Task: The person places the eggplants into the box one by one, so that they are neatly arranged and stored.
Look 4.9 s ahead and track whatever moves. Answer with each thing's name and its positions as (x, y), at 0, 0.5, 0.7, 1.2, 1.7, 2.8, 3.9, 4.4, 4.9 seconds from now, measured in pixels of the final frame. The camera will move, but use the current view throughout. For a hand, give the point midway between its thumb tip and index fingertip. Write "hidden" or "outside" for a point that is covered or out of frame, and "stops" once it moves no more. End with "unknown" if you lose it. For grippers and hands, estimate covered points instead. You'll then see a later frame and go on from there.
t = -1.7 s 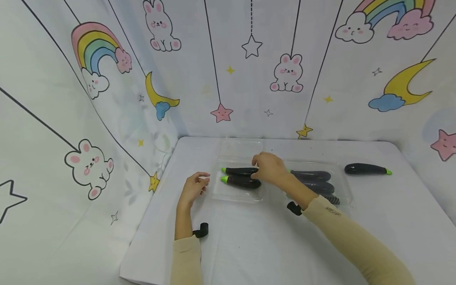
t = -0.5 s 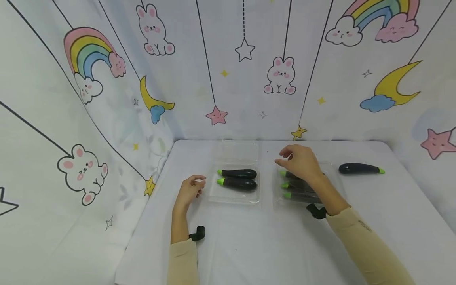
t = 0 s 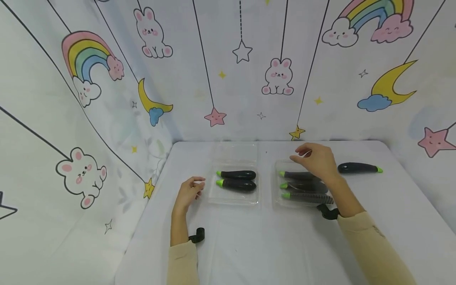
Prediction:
dark purple eggplant with green stem: (359, 168) (359, 168) (359, 168) (359, 168) (359, 168) (351, 169) (355, 164) (356, 160) (353, 152)
right hand: (296, 155) (313, 153) (320, 152) (335, 152) (352, 156) (356, 163) (367, 161) (365, 159) (362, 151)

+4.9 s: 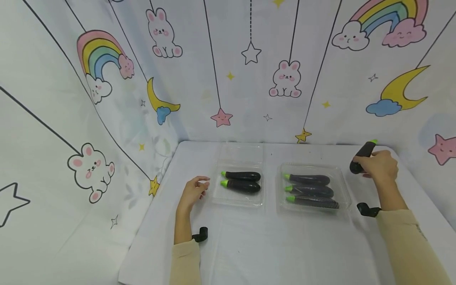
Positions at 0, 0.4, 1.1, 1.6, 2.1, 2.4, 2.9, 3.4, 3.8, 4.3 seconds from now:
dark purple eggplant with green stem: (363, 156) (361, 150) (352, 142) (342, 140) (317, 142) (302, 147) (280, 154) (260, 164) (246, 173) (235, 187)
right hand: (370, 155) (369, 149) (360, 146) (350, 144) (324, 148) (309, 152) (288, 160) (269, 169) (255, 179) (244, 192)

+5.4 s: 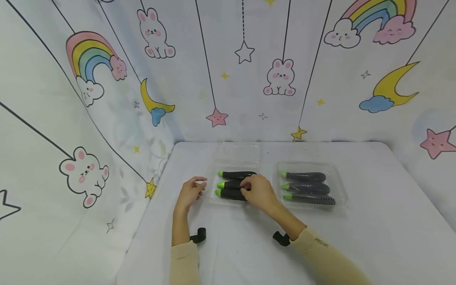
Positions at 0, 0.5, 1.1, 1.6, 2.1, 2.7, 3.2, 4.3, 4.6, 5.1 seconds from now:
left hand: (207, 182) (205, 181) (207, 168) (212, 164) (212, 164) (211, 164) (211, 164) (209, 166) (209, 167) (206, 171)
right hand: (243, 189) (252, 174) (265, 167) (265, 168) (264, 167) (266, 161) (263, 168) (267, 176) (264, 183) (265, 192)

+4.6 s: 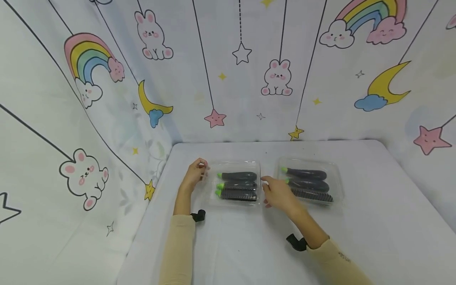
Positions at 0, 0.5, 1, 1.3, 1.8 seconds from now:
left hand: (208, 167) (205, 171) (202, 192) (205, 198) unknown
right hand: (264, 182) (264, 191) (262, 203) (263, 204) unknown

